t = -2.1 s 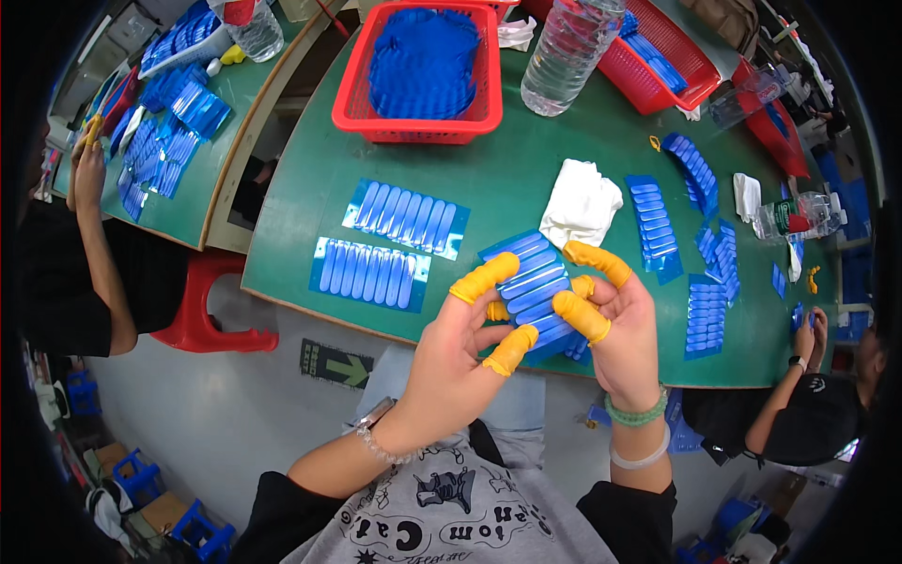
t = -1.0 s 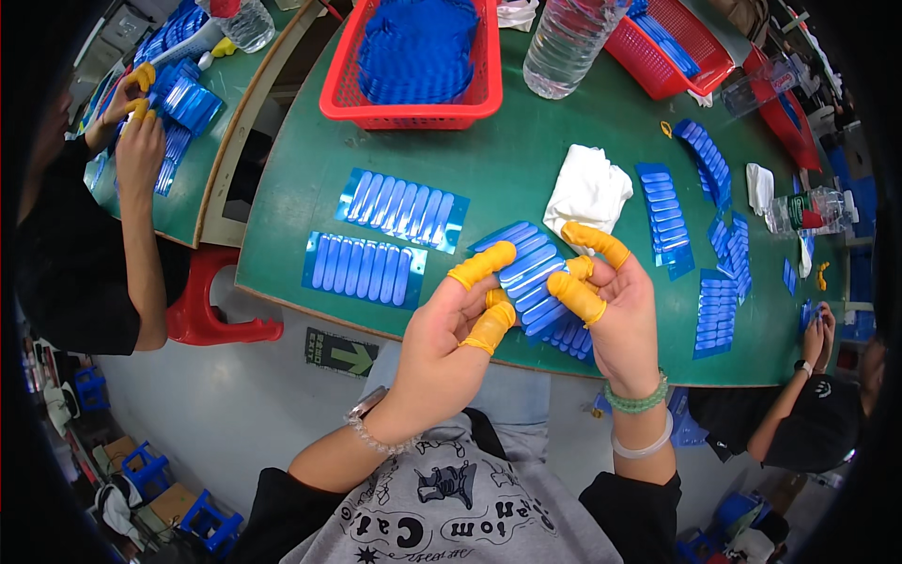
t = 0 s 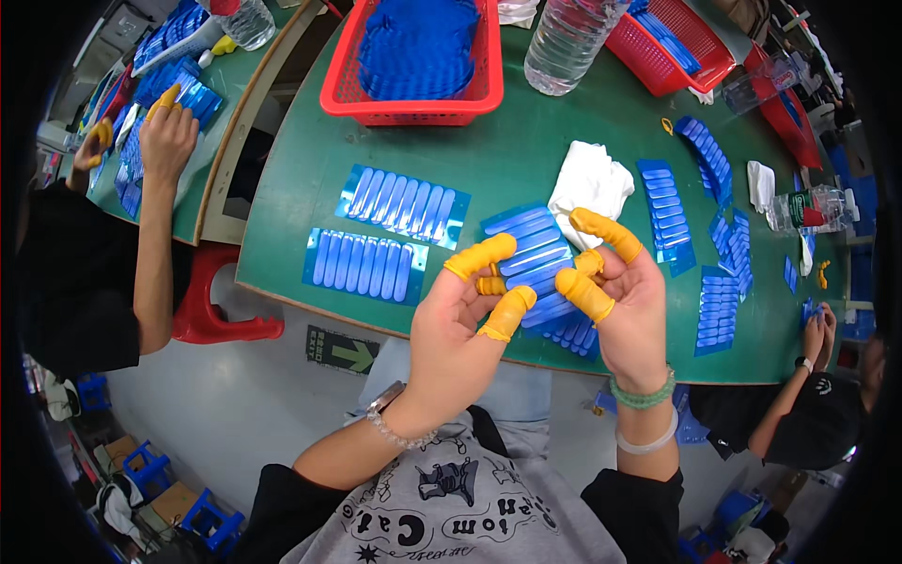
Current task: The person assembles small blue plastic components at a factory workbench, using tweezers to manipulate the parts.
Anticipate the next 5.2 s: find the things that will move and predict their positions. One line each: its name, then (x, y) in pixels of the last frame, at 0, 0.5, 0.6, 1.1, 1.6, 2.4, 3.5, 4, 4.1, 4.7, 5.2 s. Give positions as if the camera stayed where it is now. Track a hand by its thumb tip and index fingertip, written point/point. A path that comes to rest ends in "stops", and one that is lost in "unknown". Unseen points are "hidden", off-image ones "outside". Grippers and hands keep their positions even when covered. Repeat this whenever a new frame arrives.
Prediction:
blue film sheet with a row of oblong blue pieces: (533, 264) (537, 264) (539, 268) (540, 274) (542, 283) (509, 282) (341, 291) (366, 290) (384, 287) (400, 278) (400, 294)
left hand: (528, 300)/(512, 245) (532, 296)/(506, 237) (530, 294)/(494, 227) (527, 310)/(489, 241) (522, 313)/(485, 242) (501, 318)/(457, 247) (349, 322)/(291, 282) (370, 318)/(296, 264) (385, 322)/(307, 267) (413, 327)/(329, 250) (413, 328)/(329, 246)
right hand: (561, 282)/(577, 217) (555, 277)/(570, 212) (558, 271)/(573, 209) (599, 254)/(601, 209) (581, 279)/(576, 229) (544, 290)/(551, 228) (360, 300)/(371, 217) (387, 313)/(404, 220) (398, 311)/(413, 219) (415, 307)/(440, 208) (407, 299)/(425, 198)

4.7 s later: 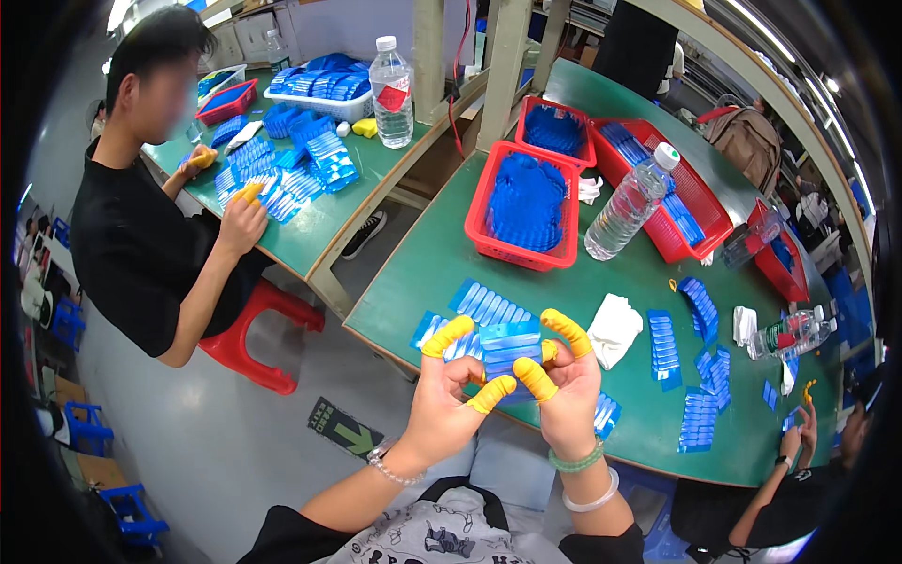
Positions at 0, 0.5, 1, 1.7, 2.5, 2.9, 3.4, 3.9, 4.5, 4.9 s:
blue film sheet with a row of oblong blue pieces: (510, 352) (508, 362) (472, 402) (549, 423) (674, 369) (674, 354) (586, 417) (548, 417) (544, 413) (537, 404)
left hand: (507, 386)/(467, 324) (506, 388)/(471, 321) (449, 396)/(406, 343) (521, 427)/(501, 374) (545, 412)/(551, 361) (532, 416)/(540, 374) (578, 407)/(567, 360) (557, 429)/(534, 333) (549, 424)/(532, 345) (530, 408)/(515, 342)
right hand: (518, 370)/(542, 317) (516, 364)/(535, 309) (485, 442)/(496, 383) (574, 432)/(591, 388) (665, 364)/(705, 340) (666, 369)/(707, 340) (595, 458)/(647, 374) (569, 434)/(589, 359) (560, 420)/(572, 354) (559, 413)/(577, 350)

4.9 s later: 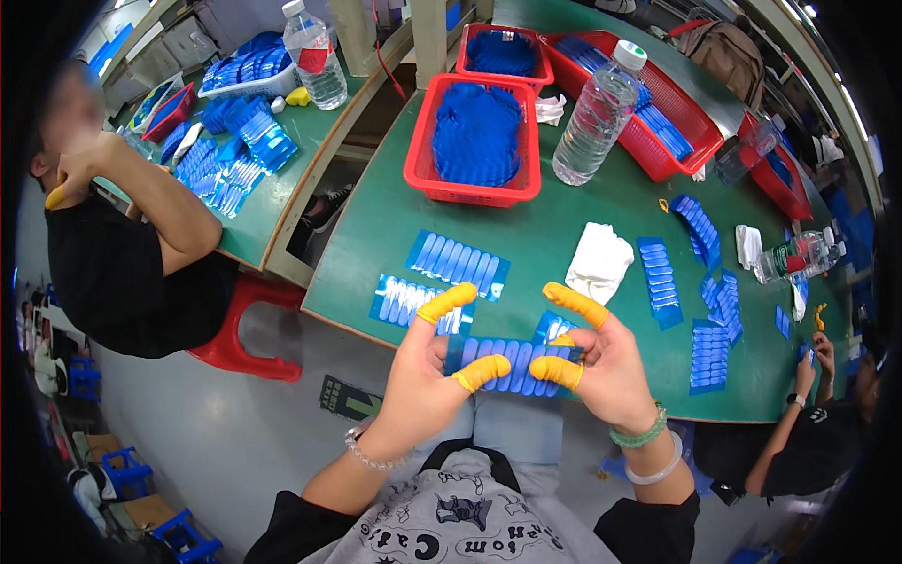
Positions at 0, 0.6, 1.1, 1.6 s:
blue film sheet with a row of oblong blue pieces: (510, 367) (539, 358) (587, 369) (584, 384)
left hand: (501, 373)/(474, 298) (514, 351)/(478, 277) (566, 349)/(541, 285) (578, 388)/(560, 289)
right hand: (536, 375)/(550, 297) (573, 369)/(589, 306) (615, 382)/(638, 328) (617, 386)/(632, 330)

